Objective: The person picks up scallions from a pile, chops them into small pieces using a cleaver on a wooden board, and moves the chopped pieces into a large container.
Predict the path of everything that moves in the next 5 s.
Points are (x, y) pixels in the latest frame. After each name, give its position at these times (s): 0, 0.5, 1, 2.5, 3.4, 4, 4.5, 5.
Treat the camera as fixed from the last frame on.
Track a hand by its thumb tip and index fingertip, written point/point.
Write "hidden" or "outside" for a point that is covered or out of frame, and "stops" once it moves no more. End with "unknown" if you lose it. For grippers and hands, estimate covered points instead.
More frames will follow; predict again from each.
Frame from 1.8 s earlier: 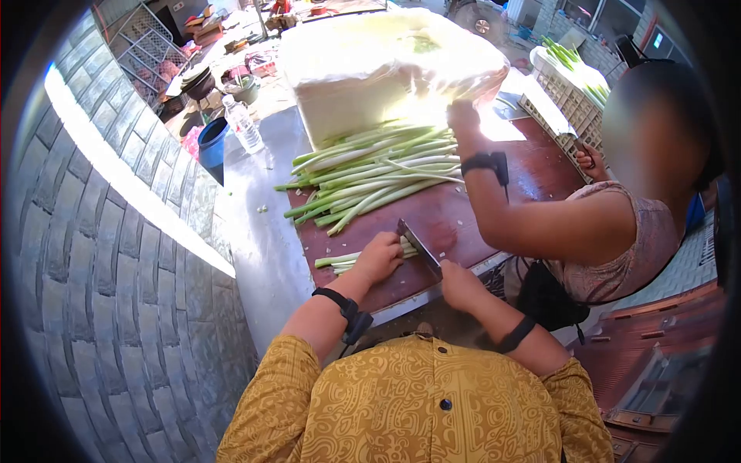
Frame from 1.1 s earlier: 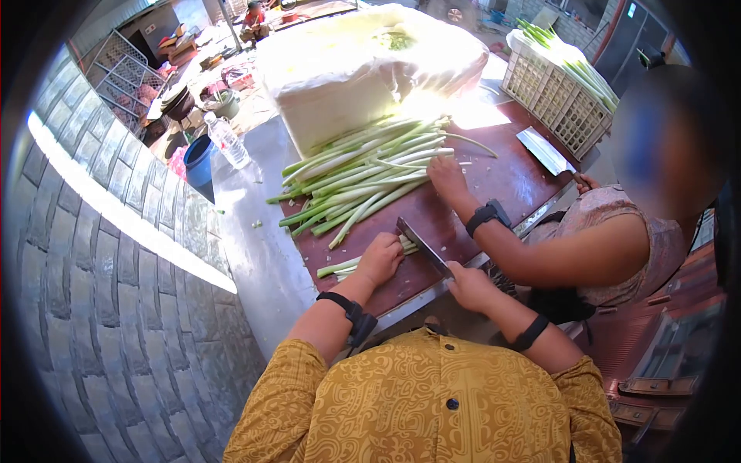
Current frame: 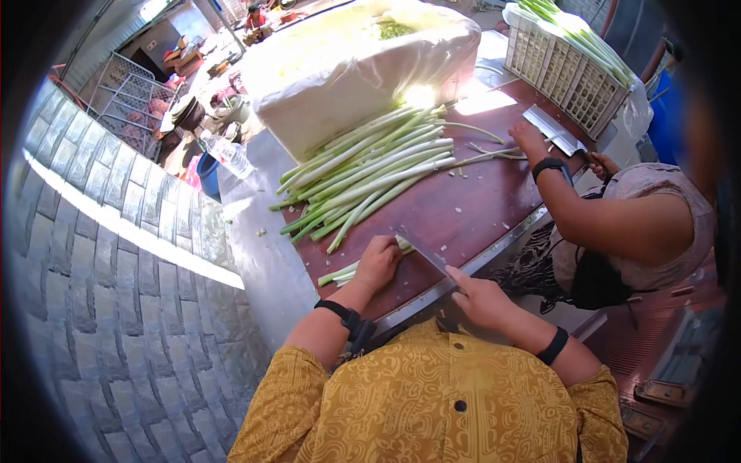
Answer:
steel cleaver: (423, 251) (410, 255) (405, 258) (394, 230) (401, 243) (390, 227) (406, 232) (405, 244)
right hand: (456, 295)/(452, 265) (439, 305)/(438, 278) (434, 304)/(436, 282) (421, 260)/(419, 246) (443, 278)/(422, 244) (427, 265)/(410, 229) (440, 267)/(425, 230) (448, 287)/(427, 249)

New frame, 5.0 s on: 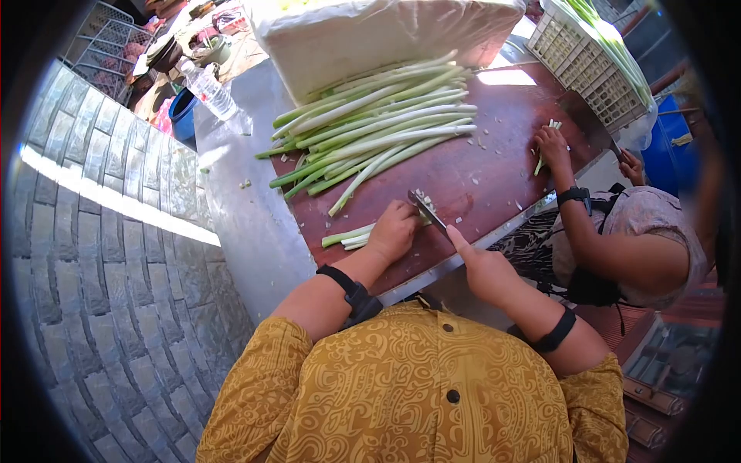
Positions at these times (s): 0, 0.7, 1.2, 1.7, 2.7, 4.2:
steel cleaver: (430, 214) (422, 202) (402, 188) (426, 190) (420, 196) (434, 195)
right hand: (473, 266)/(455, 223) (458, 245)/(446, 203) (442, 236)/(429, 194) (453, 233)/(450, 192) (447, 238)/(442, 197) (461, 240)/(459, 197)

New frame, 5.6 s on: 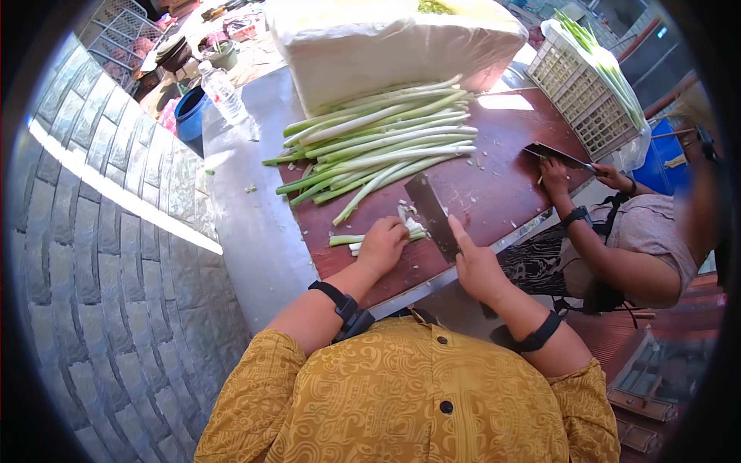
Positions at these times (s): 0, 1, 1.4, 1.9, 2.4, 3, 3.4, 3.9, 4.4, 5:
steel cleaver: (432, 215) (431, 235) (424, 229) (427, 210) (407, 217) (424, 214) (420, 237) (412, 213) (419, 232) (416, 212)
right hand: (461, 256)/(455, 215) (461, 276)/(453, 235) (456, 268)/(441, 227) (452, 253)/(450, 212) (441, 259)/(426, 218) (452, 255)/(448, 214) (454, 277)/(441, 236) (436, 253)/(433, 213) (451, 271)/(442, 231) (434, 254)/(434, 213)

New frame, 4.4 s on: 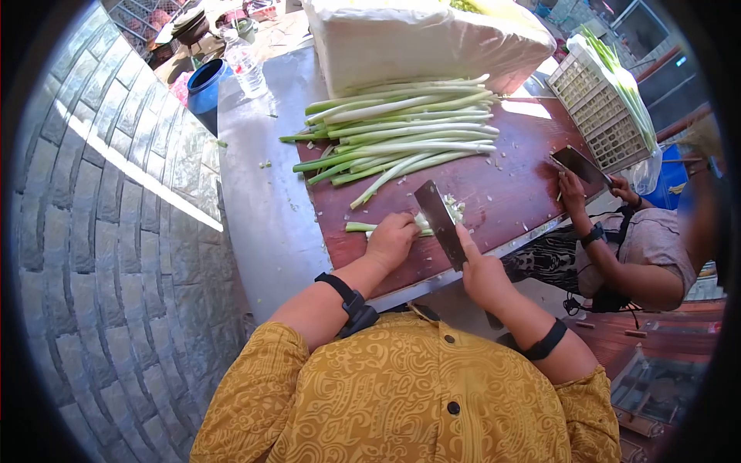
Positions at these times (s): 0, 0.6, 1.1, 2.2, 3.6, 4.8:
steel cleaver: (440, 223) (436, 204) (445, 215) (437, 206) stops
right hand: (468, 265)/(464, 224) (451, 247)/(454, 206) (470, 258)/(467, 216) (453, 245)/(459, 204) (455, 245)/(463, 205) (456, 246)/(467, 206)

